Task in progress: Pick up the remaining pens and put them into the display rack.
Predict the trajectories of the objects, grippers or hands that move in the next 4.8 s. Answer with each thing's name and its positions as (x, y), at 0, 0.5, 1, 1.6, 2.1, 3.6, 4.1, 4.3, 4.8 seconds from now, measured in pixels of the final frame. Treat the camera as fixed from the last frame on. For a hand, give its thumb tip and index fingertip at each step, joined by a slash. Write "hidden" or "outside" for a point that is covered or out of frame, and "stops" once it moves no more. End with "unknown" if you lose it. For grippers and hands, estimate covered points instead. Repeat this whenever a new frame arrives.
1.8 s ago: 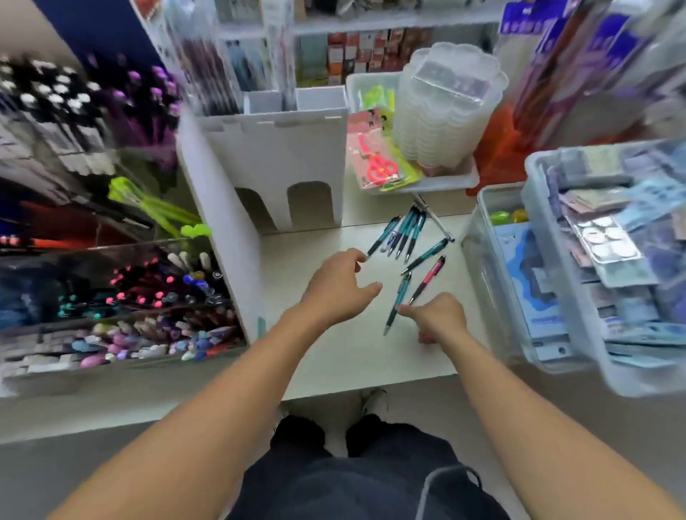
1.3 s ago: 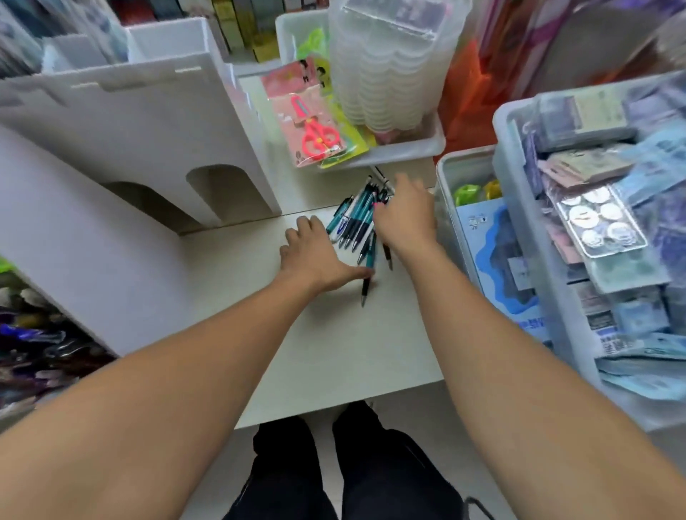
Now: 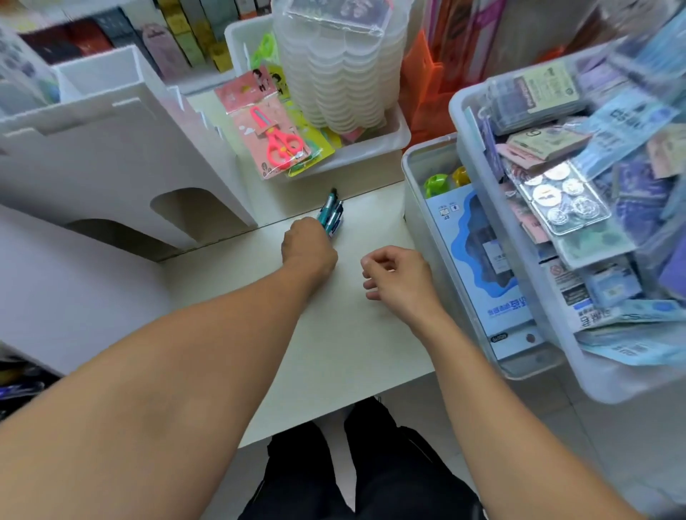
bunch of teal pens: (329, 218) (175, 270) outside outside outside outside outside outside outside
white pen: hidden (89, 256) outside hidden hidden hidden outside hidden hidden
pink pen with black grip: hidden (211, 315) outside outside hidden outside outside outside outside
left hand: (323, 250)/(310, 235) (227, 239)/(203, 243) outside outside outside outside outside outside outside
right hand: (367, 259)/(364, 266) (323, 266)/(283, 260) (196, 298)/(139, 299) outside outside outside outside/(3, 406) outside outside

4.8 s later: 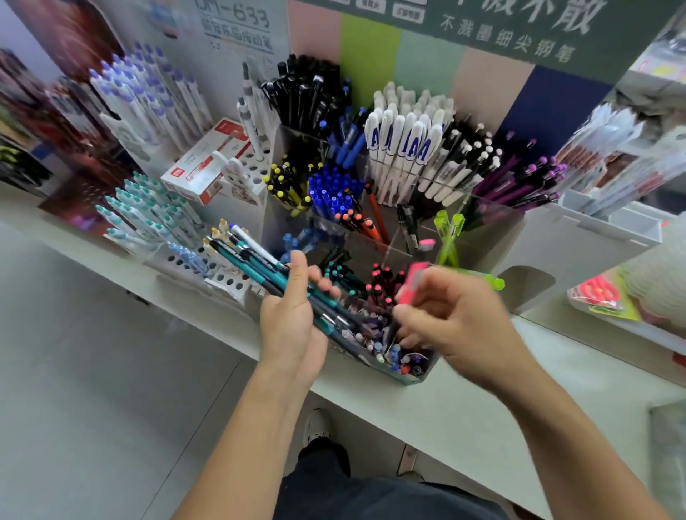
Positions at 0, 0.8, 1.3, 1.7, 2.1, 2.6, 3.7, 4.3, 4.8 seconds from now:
bunch of teal pens: (284, 284) (294, 285) (304, 293) (296, 288) (295, 296) (298, 300) (294, 292) (299, 282) (300, 280)
pink pen with black grip: (408, 292) (390, 280) hidden hidden hidden hidden hidden hidden hidden
teal pen with black grip: hidden (335, 307) (339, 321) (332, 312) (356, 279) (339, 267) hidden hidden hidden
teal pen with black grip: hidden hidden hidden hidden hidden hidden (375, 246) (348, 261) (353, 273)
teal pen with black grip: hidden hidden hidden hidden hidden hidden (304, 281) (313, 277) (321, 278)
white pen with blue tip: (263, 254) (292, 244) (313, 250) (300, 252) (308, 263) (306, 264) (295, 260) (298, 247) (309, 244)
left hand: (303, 250)/(317, 270) (326, 263)/(331, 263) (342, 276)/(345, 271) (334, 274)/(336, 275) (333, 288)/(336, 292) (330, 306)/(319, 295) (321, 281)/(314, 282) (312, 265)/(317, 266) (322, 265)/(324, 271)
right hand: (396, 312)/(401, 300) (391, 271)/(395, 274) (393, 273)/(398, 279) (372, 264)/(375, 274) (377, 239)/(374, 245) (354, 260)/(352, 263) (372, 250)/(374, 235) (361, 269)/(358, 262) (367, 273)/(360, 264)

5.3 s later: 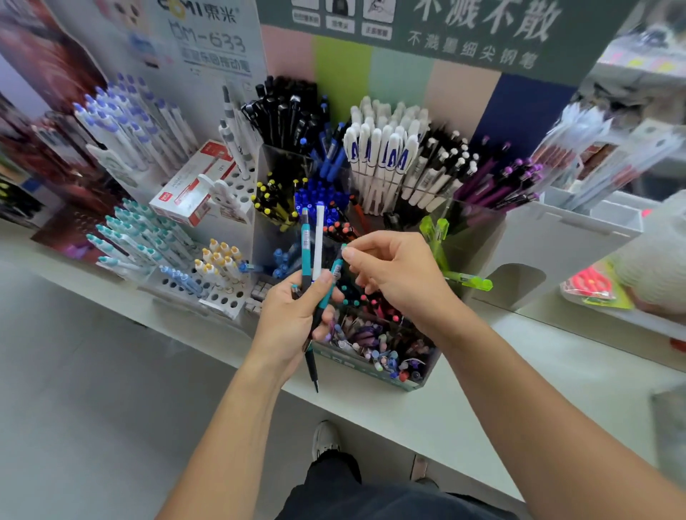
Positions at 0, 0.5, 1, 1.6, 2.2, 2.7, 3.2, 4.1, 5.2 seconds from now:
bunch of teal pens: (308, 292) (283, 281) (306, 305) (320, 303) (321, 340) (322, 338) (346, 260) hidden hidden
teal pen with black grip: (327, 289) (386, 241) (352, 278) hidden hidden hidden hidden hidden hidden
white pen with blue tip: (318, 249) (288, 244) (322, 271) (353, 290) (283, 270) (290, 291) (279, 275) (336, 261) (421, 286)
left hand: (331, 271)/(334, 278) (301, 268)/(312, 272) (316, 280)/(331, 280) (339, 298)/(350, 295) (248, 270)/(321, 281) (282, 279)/(312, 299) (314, 288)/(309, 290) (325, 286)/(347, 275) (423, 286)/(428, 268)
right hand: (344, 252)/(342, 255) (406, 220)/(403, 209) (375, 283)/(370, 287) (344, 244)/(341, 251) (304, 311)/(320, 311) (328, 304)/(331, 309) (361, 241)/(354, 230) (369, 271)/(369, 249) (480, 284)/(472, 279)

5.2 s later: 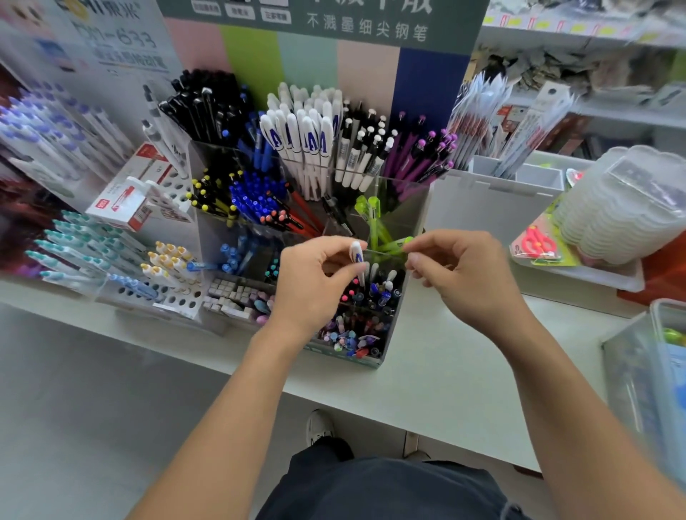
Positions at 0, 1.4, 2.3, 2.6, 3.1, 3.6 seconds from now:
white pen with blue tip: (359, 265) (348, 281) hidden hidden hidden hidden
lime green pen: (394, 248) (399, 252) (399, 252) (402, 225) (377, 206) (373, 211)
left hand: (361, 264)/(363, 246) (345, 279)/(347, 264) (347, 286)/(344, 273) (340, 246)/(323, 210) (299, 233)/(289, 206) (271, 259)/(211, 246)
right hand: (412, 256)/(402, 252) (371, 311)/(378, 285) (395, 282)/(419, 267) (409, 201)/(428, 205) (353, 228)/(365, 223) (341, 241)/(352, 232)

